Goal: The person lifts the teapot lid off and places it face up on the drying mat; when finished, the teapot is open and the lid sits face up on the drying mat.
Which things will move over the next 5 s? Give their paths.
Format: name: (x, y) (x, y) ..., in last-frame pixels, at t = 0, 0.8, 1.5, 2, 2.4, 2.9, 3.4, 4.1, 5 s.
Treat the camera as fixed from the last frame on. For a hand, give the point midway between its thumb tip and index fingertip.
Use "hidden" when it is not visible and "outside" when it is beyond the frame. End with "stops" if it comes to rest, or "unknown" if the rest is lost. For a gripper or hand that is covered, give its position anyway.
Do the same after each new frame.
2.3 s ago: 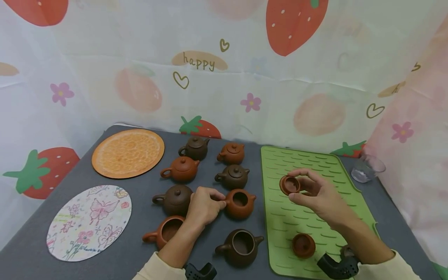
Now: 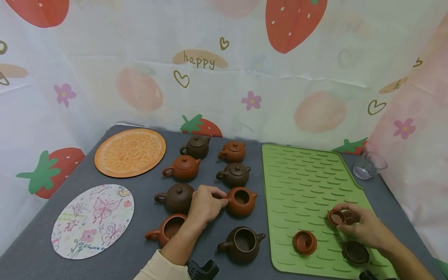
left hand: (226, 195) (226, 194) (218, 181) (201, 172) (181, 174) (164, 179) (163, 184) (166, 189) (167, 189)
right hand: (322, 211) (321, 212) (330, 196) (328, 185) (315, 177) (294, 172) (268, 169) (233, 164) (189, 180)

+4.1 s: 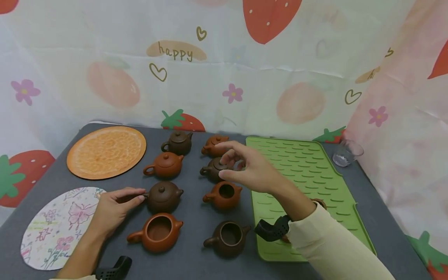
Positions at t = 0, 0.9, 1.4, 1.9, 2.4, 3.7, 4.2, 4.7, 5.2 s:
dark brown clay teapot lid: (162, 190) (162, 190) (162, 190) (159, 191) (159, 188) (156, 177) (162, 174) (174, 177) (199, 167)
right hand: (215, 160) (171, 178) (160, 184) (160, 187) (162, 182) (159, 169) (165, 168) (174, 173) (197, 165)

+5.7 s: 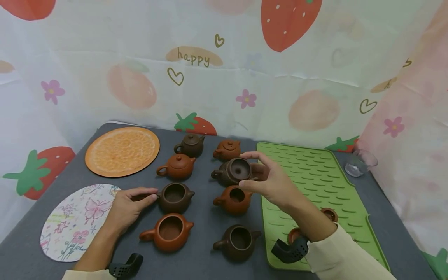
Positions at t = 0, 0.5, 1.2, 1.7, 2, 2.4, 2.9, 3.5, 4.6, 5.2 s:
dark brown clay teapot lid: (239, 170) (261, 173) (283, 179) (288, 190) (290, 196) (292, 203) stops
left hand: (160, 188) (160, 188) (160, 188) (160, 189) (160, 188) (160, 188) (160, 189) (160, 187) (187, 153) (206, 146)
right hand: (236, 169) (256, 172) (277, 177) (281, 186) (282, 193) (284, 198) (283, 200) (283, 196) (287, 164) (269, 152)

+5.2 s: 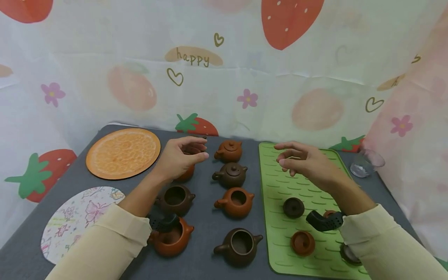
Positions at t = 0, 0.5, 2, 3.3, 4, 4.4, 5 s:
small dark brown clay teapot lid: (233, 170) (233, 170) (233, 170) (234, 168) (237, 163) (245, 158) (262, 157)
left hand: (206, 148) (213, 152) (218, 166) (218, 170) stops
right hand: (270, 154) (253, 152) (231, 165) (235, 166) (235, 157) (239, 154) (256, 154)

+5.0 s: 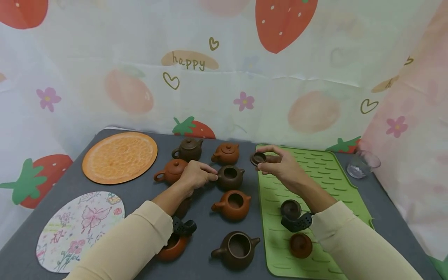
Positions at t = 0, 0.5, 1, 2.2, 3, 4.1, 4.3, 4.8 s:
small dark brown clay teapot lid: (258, 159) (278, 159) (298, 161) (322, 179) (324, 192) stops
left hand: (216, 173) (216, 173) (216, 173) (215, 173) (216, 173) (213, 166) (207, 155) (184, 146)
right hand: (253, 157) (271, 158) (290, 160) (312, 175) (314, 189) (317, 184) (315, 177) (295, 164)

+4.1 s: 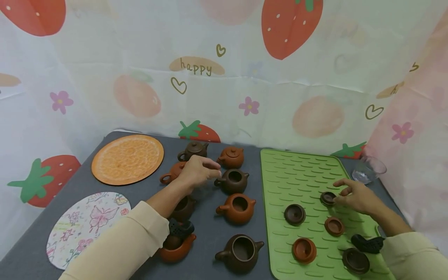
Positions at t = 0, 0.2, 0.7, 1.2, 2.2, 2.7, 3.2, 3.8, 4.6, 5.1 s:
left hand: (218, 168) (212, 158) (190, 149) (180, 154) (172, 166) (173, 170) stops
right hand: (321, 189) (320, 182) (299, 168) (266, 158) (197, 161) (187, 161) (181, 162) (181, 163) (184, 164) (182, 155)

